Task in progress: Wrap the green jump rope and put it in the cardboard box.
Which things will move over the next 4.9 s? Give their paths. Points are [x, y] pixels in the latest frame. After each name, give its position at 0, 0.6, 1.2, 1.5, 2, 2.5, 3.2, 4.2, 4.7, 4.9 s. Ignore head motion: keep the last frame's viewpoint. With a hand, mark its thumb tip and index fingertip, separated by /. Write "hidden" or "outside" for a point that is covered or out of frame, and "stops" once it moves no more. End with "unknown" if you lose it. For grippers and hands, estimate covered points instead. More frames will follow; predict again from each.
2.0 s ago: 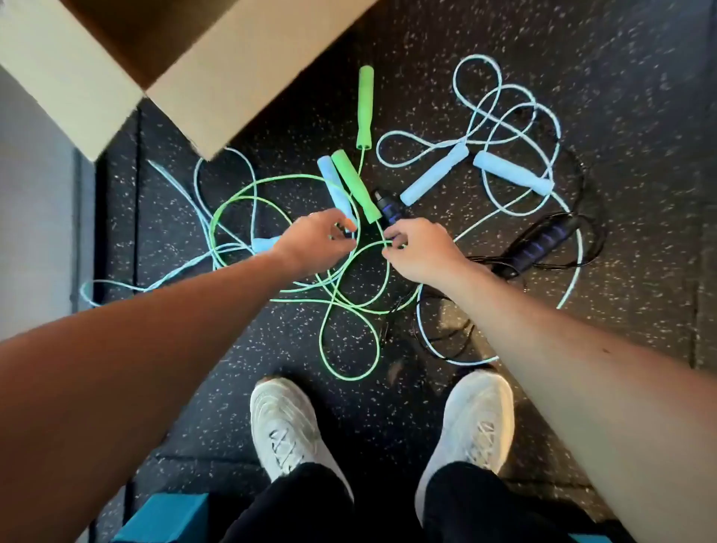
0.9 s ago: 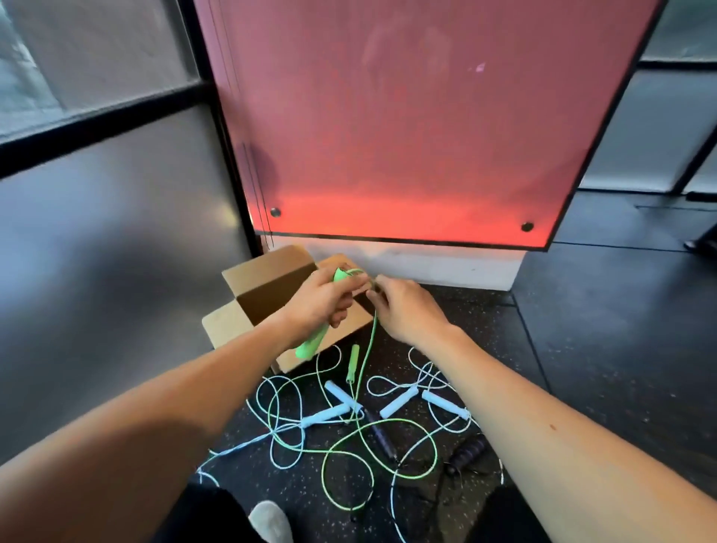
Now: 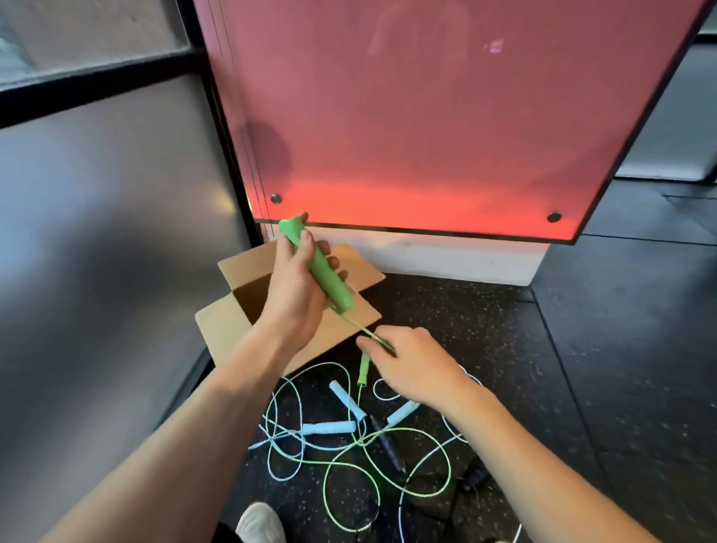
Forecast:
green jump rope: [319, 269] [370, 315] [349, 354] [323, 269] [357, 375] [295, 275] [354, 319] [324, 279] [346, 378] [350, 343]
left hand: [310, 236]/[315, 223] [375, 254]/[395, 283] [369, 289]/[382, 350] [302, 240]/[324, 231] [405, 313]/[394, 372] [278, 244]/[297, 246] [365, 262]/[381, 283] [299, 249]/[324, 244] [377, 315]/[379, 377] [363, 286]/[385, 319]
right hand: [357, 335]/[381, 362] [413, 286]/[428, 322] [398, 288]/[434, 307] [354, 338]/[377, 373] [425, 308]/[430, 307] [355, 378]/[375, 393] [383, 304]/[380, 327] [357, 364]/[377, 371] [375, 324]/[388, 337] [398, 293]/[415, 319]

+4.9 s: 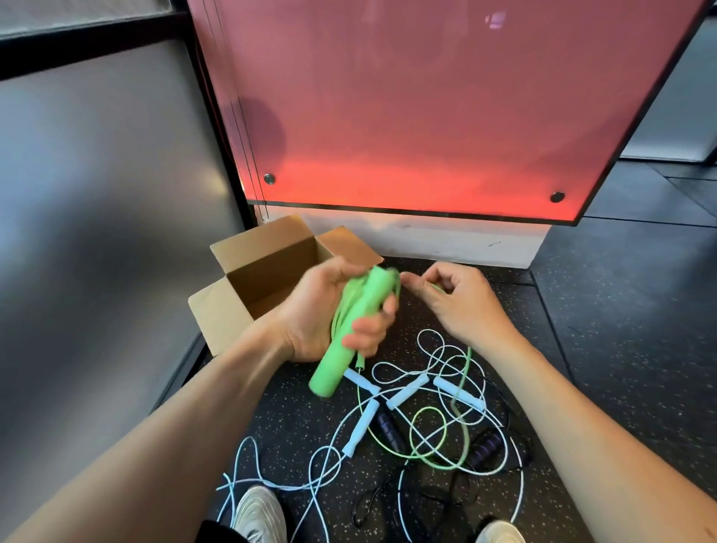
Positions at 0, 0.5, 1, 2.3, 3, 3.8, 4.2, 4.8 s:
green jump rope: [351, 325] [304, 288] [352, 318] [317, 270] [267, 280] [339, 331] [342, 323] [318, 361]
light blue jump rope: [343, 450] [343, 450] [343, 450] [366, 452] [372, 361] [343, 456] stops
left hand: [365, 264]/[389, 299] [332, 261]/[339, 295] [356, 255]/[385, 282] [298, 219]/[339, 222] [310, 284]/[292, 310] [370, 270]/[383, 299] [370, 252]/[387, 278] [362, 302]/[355, 362]
right hand: [402, 272]/[418, 300] [352, 326]/[350, 353] [389, 274]/[404, 312] [365, 315]/[389, 338] [449, 242]/[465, 279] [377, 372]/[362, 327] [386, 291]/[390, 284] [388, 290]/[397, 318]

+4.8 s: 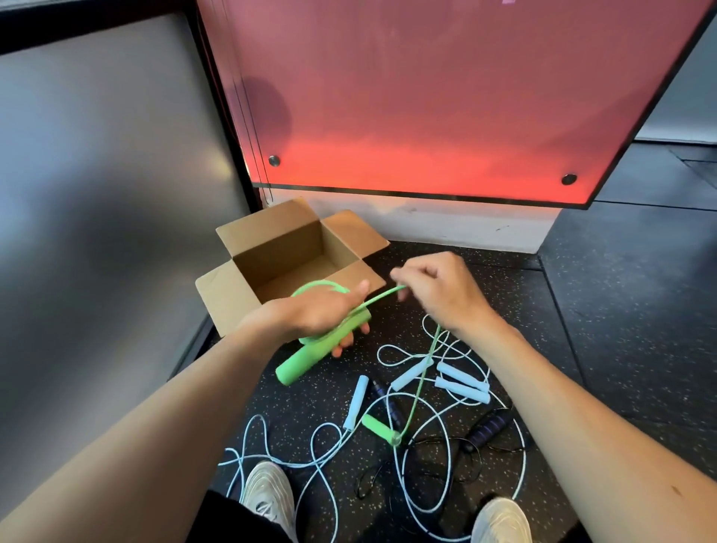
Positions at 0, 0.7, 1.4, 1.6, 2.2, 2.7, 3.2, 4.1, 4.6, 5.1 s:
green jump rope: [325, 339] [317, 268] [358, 255] [341, 256] [338, 330] [336, 350] [347, 339] [332, 319] [279, 262] [275, 268]
left hand: [369, 281]/[362, 340] [345, 238]/[349, 272] [332, 207]/[365, 214] [315, 210]/[340, 215] [364, 251]/[362, 343] [394, 304]/[366, 361] [366, 268]/[362, 359] [315, 325]/[326, 277] [263, 264]/[266, 223] [274, 260]/[264, 247]
right hand: [395, 269]/[404, 297] [366, 310]/[373, 324] [362, 303]/[365, 326] [350, 332]/[353, 339] [359, 343]/[351, 271] [358, 360]/[362, 319] [368, 350]/[384, 331] [355, 325]/[361, 329] [286, 262]/[288, 240] [279, 269]/[281, 271]

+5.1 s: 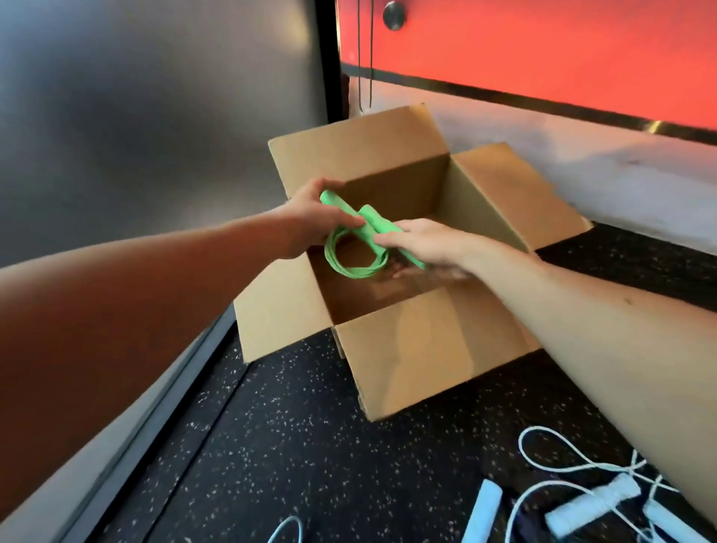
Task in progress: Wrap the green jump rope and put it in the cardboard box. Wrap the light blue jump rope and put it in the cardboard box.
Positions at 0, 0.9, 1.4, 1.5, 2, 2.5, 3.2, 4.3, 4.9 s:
green jump rope: [363, 237] [353, 277] [384, 311] stops
light blue jump rope: [482, 515] [482, 515] [482, 515] [482, 515] outside [397, 505] hidden hidden outside
left hand: [365, 224]/[349, 191] [362, 257]/[352, 250] [414, 300]/[410, 300] [418, 359]/[415, 358] outside [428, 464]/[428, 471] unknown
right hand: [372, 242]/[374, 243] [364, 258]/[377, 256] [447, 302]/[428, 302] [445, 368]/[427, 363] outside [444, 499]/[446, 495] unknown

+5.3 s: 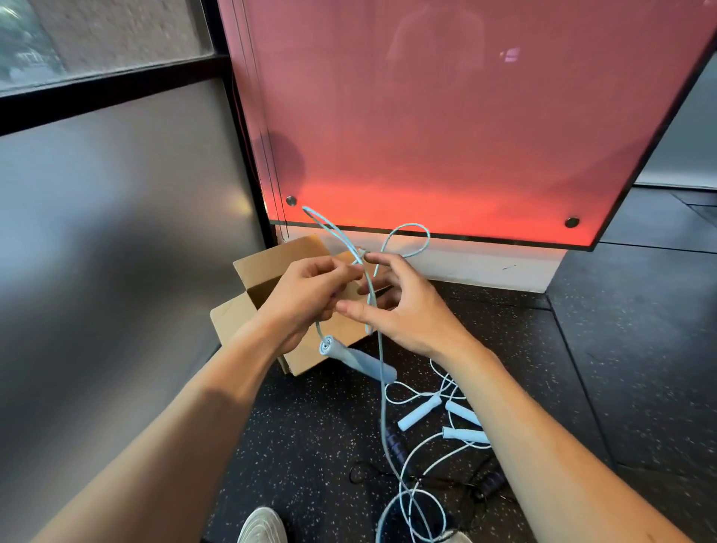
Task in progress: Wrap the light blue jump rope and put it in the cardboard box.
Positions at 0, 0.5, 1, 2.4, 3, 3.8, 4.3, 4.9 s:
light blue jump rope: [367, 297] [388, 298] [401, 288] [392, 280] [375, 254] [375, 288] [414, 246] [399, 309]
left hand: [361, 269]/[360, 280] [337, 264]/[347, 282] [314, 262]/[319, 276] [300, 227]/[297, 261] [307, 233]/[320, 251] [303, 235]/[316, 245] [271, 236]/[281, 235] [328, 247]/[331, 244]
right hand: [342, 306]/[355, 264] [487, 274]/[473, 263] [517, 260]/[490, 269] [432, 258]/[419, 263] [450, 307]/[460, 280] [404, 265]/[372, 261] [429, 253]/[446, 247] [454, 277]/[473, 259]

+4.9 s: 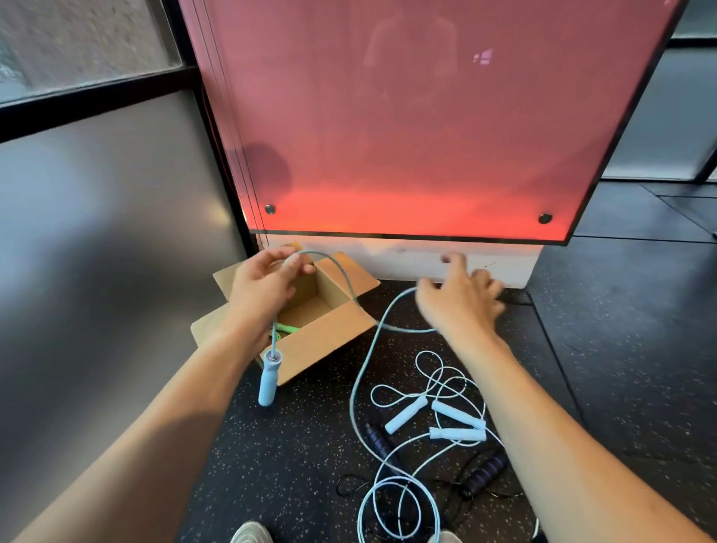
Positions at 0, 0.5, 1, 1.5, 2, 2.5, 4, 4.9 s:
light blue jump rope: [364, 313] [336, 273] [323, 290] [247, 247] [334, 304] [266, 251] [260, 279] [309, 326]
left hand: [295, 255]/[298, 252] [344, 287]/[345, 307] [340, 280]/[328, 307] [258, 235]/[251, 224] [344, 253]/[356, 298] [280, 239]/[291, 243] [268, 268]/[264, 287] [337, 332]/[334, 339]
right hand: [423, 278]/[442, 259] [402, 231]/[386, 244] [487, 235]/[465, 241] [319, 323]/[338, 348] [382, 248]/[413, 278] [315, 332]/[344, 347] [385, 280]/[409, 297] [373, 298]/[379, 302]

